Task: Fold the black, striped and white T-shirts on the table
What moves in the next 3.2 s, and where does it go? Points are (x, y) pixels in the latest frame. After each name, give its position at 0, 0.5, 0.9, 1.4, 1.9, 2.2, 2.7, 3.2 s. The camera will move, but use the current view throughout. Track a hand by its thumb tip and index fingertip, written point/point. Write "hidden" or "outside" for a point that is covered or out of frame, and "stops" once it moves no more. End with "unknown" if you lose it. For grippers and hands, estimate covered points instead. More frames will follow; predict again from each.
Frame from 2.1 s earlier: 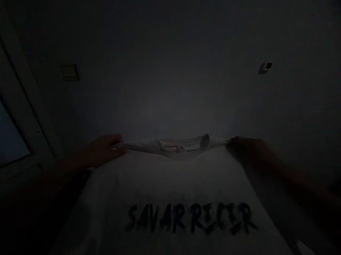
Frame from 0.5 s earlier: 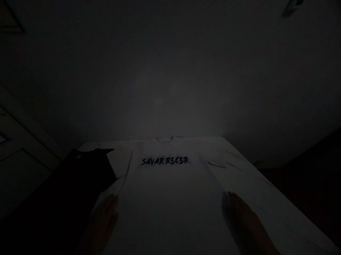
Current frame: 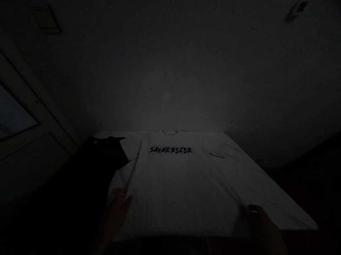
white T-shirt with black lettering: (173, 178) (170, 184) (172, 175) (170, 172) (167, 170) (162, 169) (166, 165) (166, 163)
left hand: (128, 195)/(127, 191) (122, 182)/(123, 177) (126, 144)/(121, 145) unknown
right hand: (244, 209)/(242, 209) (228, 191)/(226, 185) (154, 146)/(153, 142) (149, 141)/(150, 136) (145, 140)/(147, 134) (170, 139)/(171, 134) (174, 139)/(176, 134) (172, 138)/(175, 131)

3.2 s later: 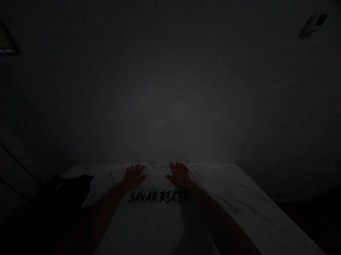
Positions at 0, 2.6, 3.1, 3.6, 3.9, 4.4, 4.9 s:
white T-shirt with black lettering: (157, 228) outside outside (162, 226) (163, 226) (163, 231) (159, 236)
left hand: (144, 175)/(143, 168) outside (143, 175)/(144, 170) (144, 167)/(143, 168) (144, 165)/(146, 164) (152, 187)/(154, 177) (122, 181)/(122, 172)
right hand: (167, 176)/(172, 164) outside (185, 168)/(182, 166) (177, 165)/(176, 165) (179, 164)/(176, 163) (173, 173)/(169, 169) (165, 182)/(163, 173)

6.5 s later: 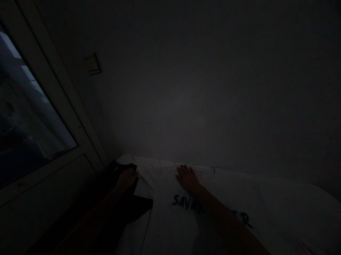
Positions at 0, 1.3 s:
left hand: (137, 172)/(135, 175) (157, 185)/(157, 176)

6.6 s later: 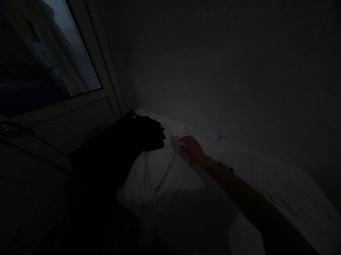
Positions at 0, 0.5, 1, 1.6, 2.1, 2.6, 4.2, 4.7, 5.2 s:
white T-shirt with black lettering: (200, 191) (214, 215) (209, 213) (217, 213) (211, 196) (203, 180) (202, 173) (202, 176) (202, 178)
left hand: (140, 221)/(141, 217) (147, 226)/(145, 224) (149, 223)/(150, 218) (151, 204)/(155, 197) (158, 196)/(166, 188) (169, 175)/(178, 170) (189, 134)/(192, 132) (194, 137)/(194, 132) (195, 138)/(194, 132)
right hand: (180, 146)/(178, 141) (155, 247)/(151, 235) outside/(155, 245) (172, 208)/(167, 193) (175, 155)/(178, 145) (209, 143)/(208, 142) (213, 150)/(220, 145) (212, 150)/(225, 145) unknown

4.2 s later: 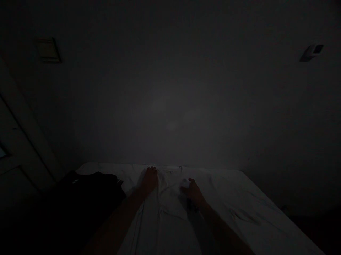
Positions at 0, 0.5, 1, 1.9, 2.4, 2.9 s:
white T-shirt with black lettering: (181, 227) (182, 234) (183, 237) (185, 239) (186, 243) (186, 243)
left hand: (155, 177)/(158, 173) (161, 178)/(159, 172) (162, 179)/(160, 172) (162, 178)/(160, 172) (164, 183)/(164, 175) (165, 183)/(163, 174)

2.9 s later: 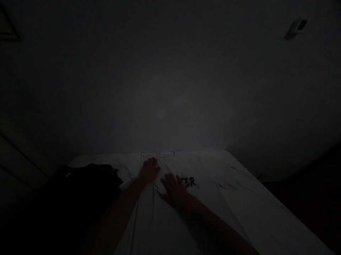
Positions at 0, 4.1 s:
white T-shirt with black lettering: (180, 216) (185, 244)
left hand: (158, 168)/(157, 160) (173, 172)/(169, 164)
right hand: (161, 193)/(162, 177) outside

